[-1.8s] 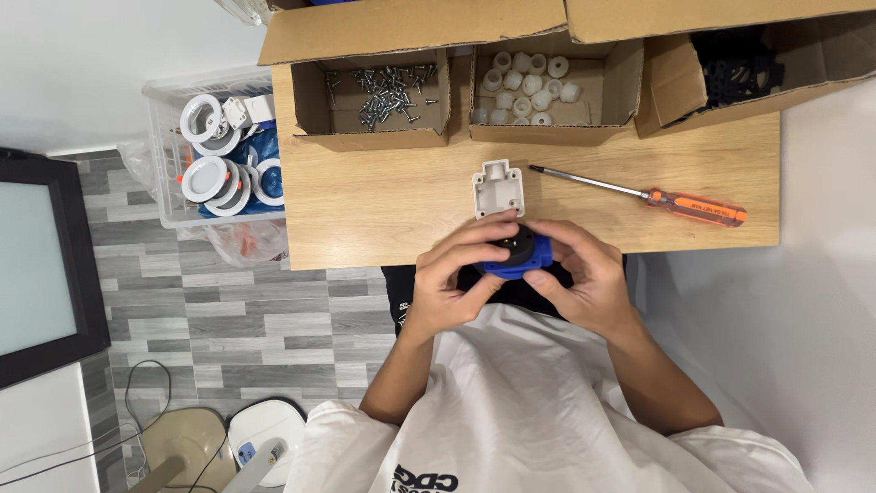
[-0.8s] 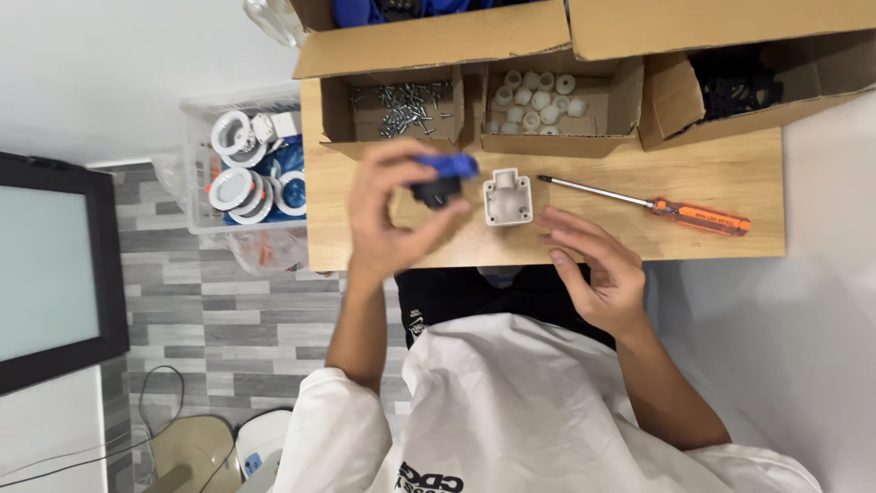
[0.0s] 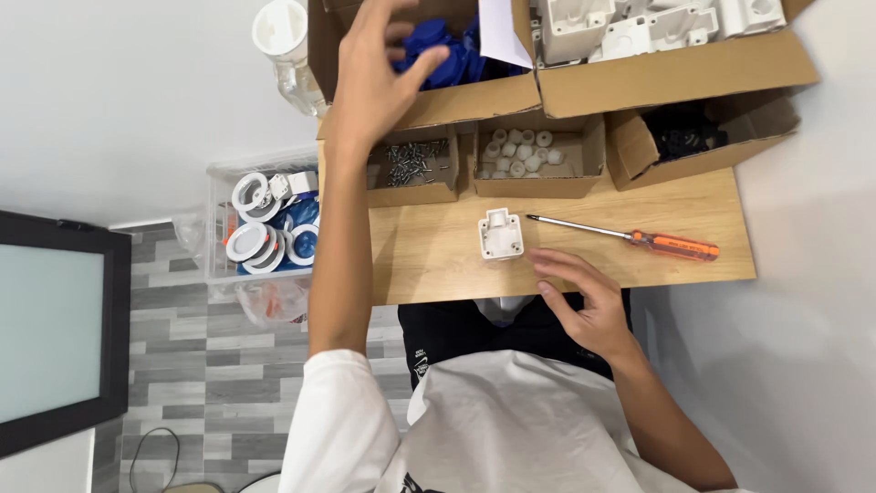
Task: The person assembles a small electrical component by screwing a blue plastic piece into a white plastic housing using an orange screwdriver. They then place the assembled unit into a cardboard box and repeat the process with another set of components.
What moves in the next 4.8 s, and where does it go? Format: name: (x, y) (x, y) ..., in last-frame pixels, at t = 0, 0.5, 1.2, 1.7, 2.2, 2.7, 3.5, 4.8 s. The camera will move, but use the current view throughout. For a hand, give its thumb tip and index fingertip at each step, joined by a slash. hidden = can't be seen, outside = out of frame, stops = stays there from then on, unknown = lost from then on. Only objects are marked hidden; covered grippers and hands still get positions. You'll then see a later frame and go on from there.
white plastic housing: (501, 236) (501, 236) (530, 297) (529, 300) (506, 283) (521, 285) (522, 281) (532, 278)
left hand: (443, 48)/(418, 3) (530, 271)/(491, 199) (528, 343)/(513, 278) (515, 333)/(505, 276) (513, 317)/(496, 256) (518, 321)/(497, 245) (521, 321)/(501, 256) (534, 310)/(524, 273)
right hand: (540, 283)/(534, 268) (542, 266)/(542, 244) (562, 307)/(549, 256) (518, 326)/(550, 275) (512, 327)/(527, 258) (513, 325)/(537, 252) (532, 304)/(532, 248) (529, 292)/(527, 256)

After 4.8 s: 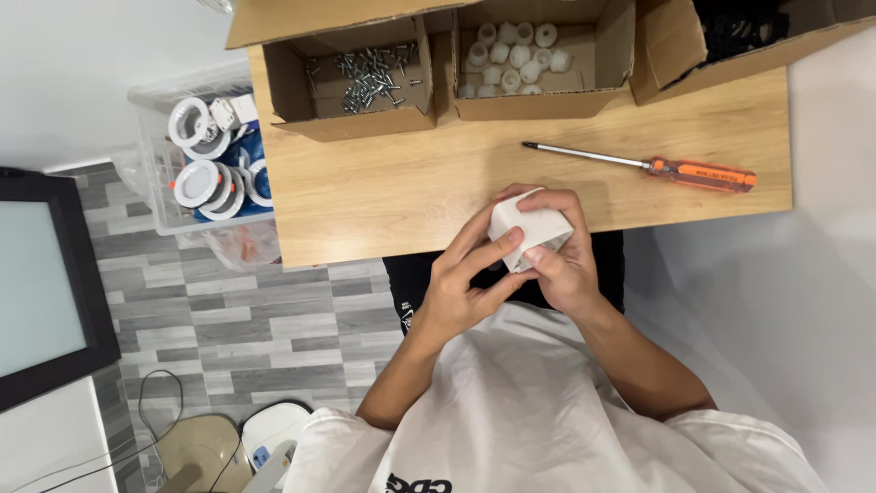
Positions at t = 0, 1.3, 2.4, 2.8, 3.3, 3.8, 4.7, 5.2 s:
white plastic housing: (530, 229) (528, 236) (522, 252) (523, 275) (502, 247) (513, 237) outside hidden
left hand: (533, 270)/(521, 227) (529, 287)/(516, 231) (511, 276)/(521, 259) (477, 292)/(485, 206) (507, 277)/(483, 245) (502, 268)/(490, 217) (463, 224)/(478, 219) (467, 223)/(480, 216)
right hand: (527, 249)/(524, 201) (525, 251)/(525, 229) (514, 294)/(524, 195) (505, 313)/(531, 234) (517, 299)/(514, 213) (532, 269)/(534, 232) outside unknown

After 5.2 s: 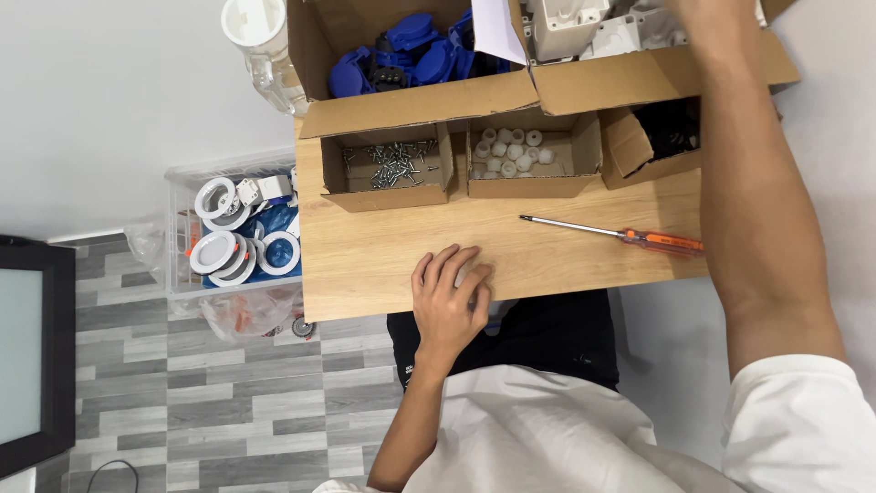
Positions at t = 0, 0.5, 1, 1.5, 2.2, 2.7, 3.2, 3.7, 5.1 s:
white socket unit with blue cover: hidden (291, 174) (291, 174) (291, 174) (296, 189) (300, 199) (260, 229) (460, 271) (465, 266)
left hand: (479, 278)/(491, 272) (478, 276)/(489, 269) (451, 292)/(460, 295) (227, 221)/(230, 218) (316, 181)/(287, 164) (314, 208)/(286, 188) (279, 246)/(239, 229) (468, 298)/(445, 288) (457, 277)/(441, 275)

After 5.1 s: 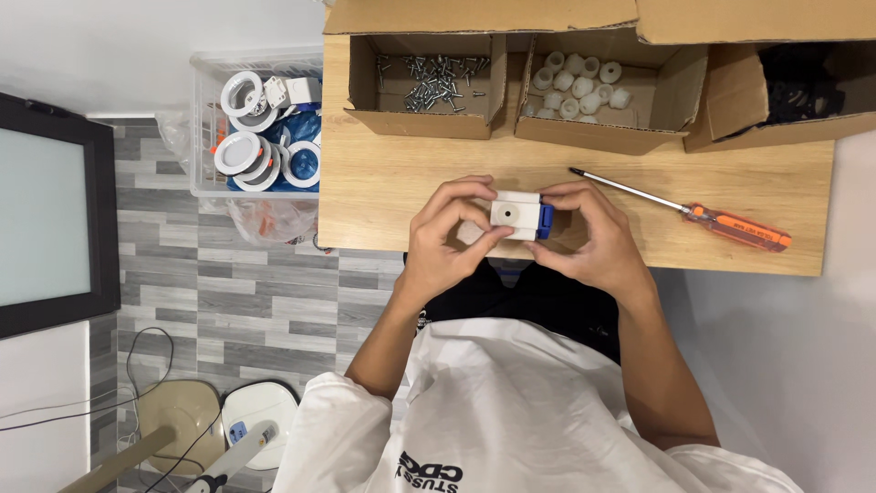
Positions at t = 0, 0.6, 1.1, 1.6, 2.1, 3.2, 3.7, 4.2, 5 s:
white plastic gland cap: (506, 214) (508, 215) (508, 215) (509, 214) (510, 213) (567, 116) hidden hidden hidden
orange-handled screwdriver: (687, 210) (687, 210) (687, 210) (687, 210) (687, 210) (687, 210) (687, 210) (687, 210) (691, 247)
left hand: (511, 229)/(494, 224) (537, 234)/(531, 197) (520, 226)/(537, 194) (507, 227)/(539, 217) (533, 244)/(537, 204) (580, 141)/(580, 111) (593, 92)/(622, 72) (567, 92)/(591, 105) (548, 238)/(543, 203)
right hand: (527, 243)/(547, 205) (528, 242)/(547, 206) (527, 243)/(547, 206) (525, 243)/(547, 208) (525, 245)/(548, 207) (529, 247)/(554, 213) (529, 248)/(556, 212) (592, 250)/(619, 208) (736, 264)/(751, 250)

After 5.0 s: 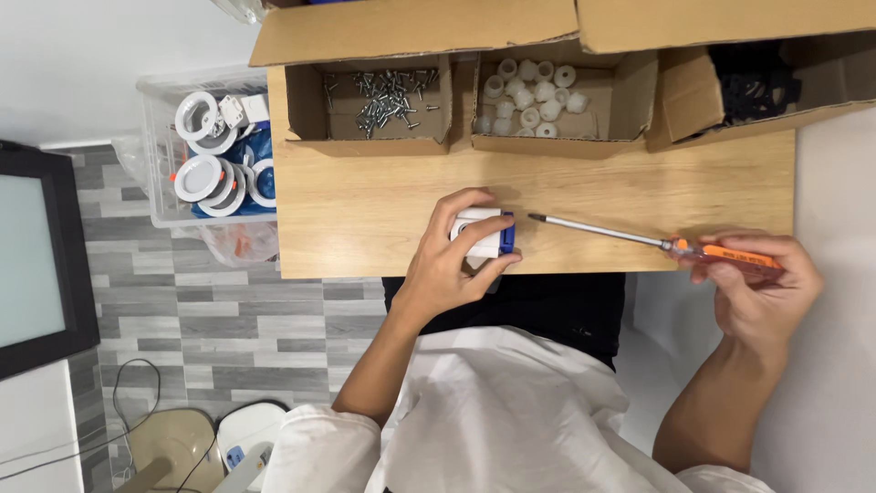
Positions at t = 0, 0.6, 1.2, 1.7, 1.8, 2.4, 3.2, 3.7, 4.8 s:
orange-handled screwdriver: (668, 245) (646, 264) (643, 264) (641, 276) (641, 273) (637, 264) (638, 268) (639, 265) (644, 263)
right hand: (714, 263)/(728, 246) (705, 272)/(711, 256) (706, 259)/(694, 259) (693, 268)/(690, 308) (691, 268)/(682, 288) (678, 286)/(680, 257) (682, 275)/(685, 260) (696, 257)/(683, 255) (689, 284)/(701, 257)

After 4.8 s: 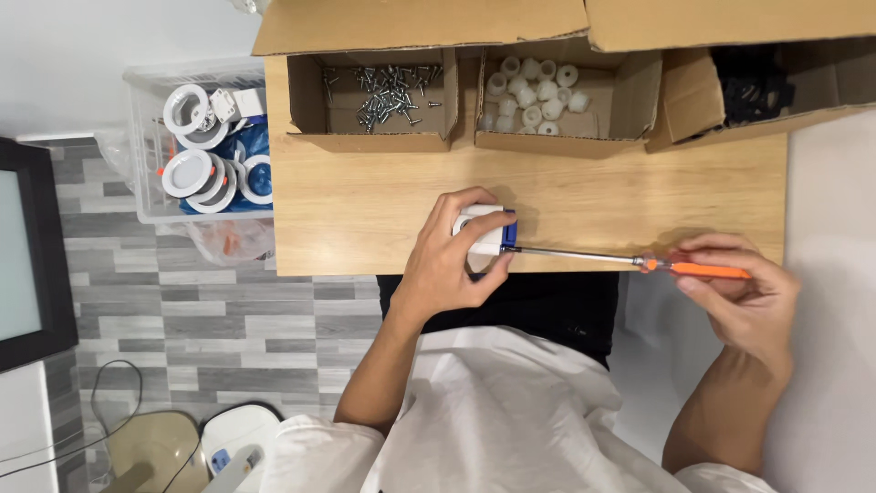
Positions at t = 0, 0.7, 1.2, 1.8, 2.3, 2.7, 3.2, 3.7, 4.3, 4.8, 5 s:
orange-handled screwdriver: (639, 262) (638, 264) (639, 263) (641, 266) (642, 268) (640, 268) (640, 267) (639, 271) (660, 277) (673, 283) (678, 281)
small metal screw: (506, 248) (505, 250) (506, 249) (506, 248) (507, 250) (507, 250) (507, 249) (507, 251) (515, 253) (470, 157) (448, 109)
left hand: (508, 251)/(510, 216) (495, 254)/(508, 218) (495, 253)/(508, 217) (495, 253)/(508, 217) (496, 253)/(509, 218) (496, 253)/(509, 218) (497, 253)/(509, 218) (496, 253)/(509, 219) (518, 263)/(518, 241) (480, 203)/(469, 197) (436, 107)/(407, 118)
right hand: (683, 283)/(695, 256) (693, 271)/(685, 251) (675, 288)/(694, 259) (678, 286)/(695, 265) (686, 277)/(696, 265) (697, 264)/(689, 258) (694, 265)/(687, 255) (688, 277)/(683, 260) (698, 303)/(716, 291) (710, 310)/(733, 301) (714, 310)/(737, 301)

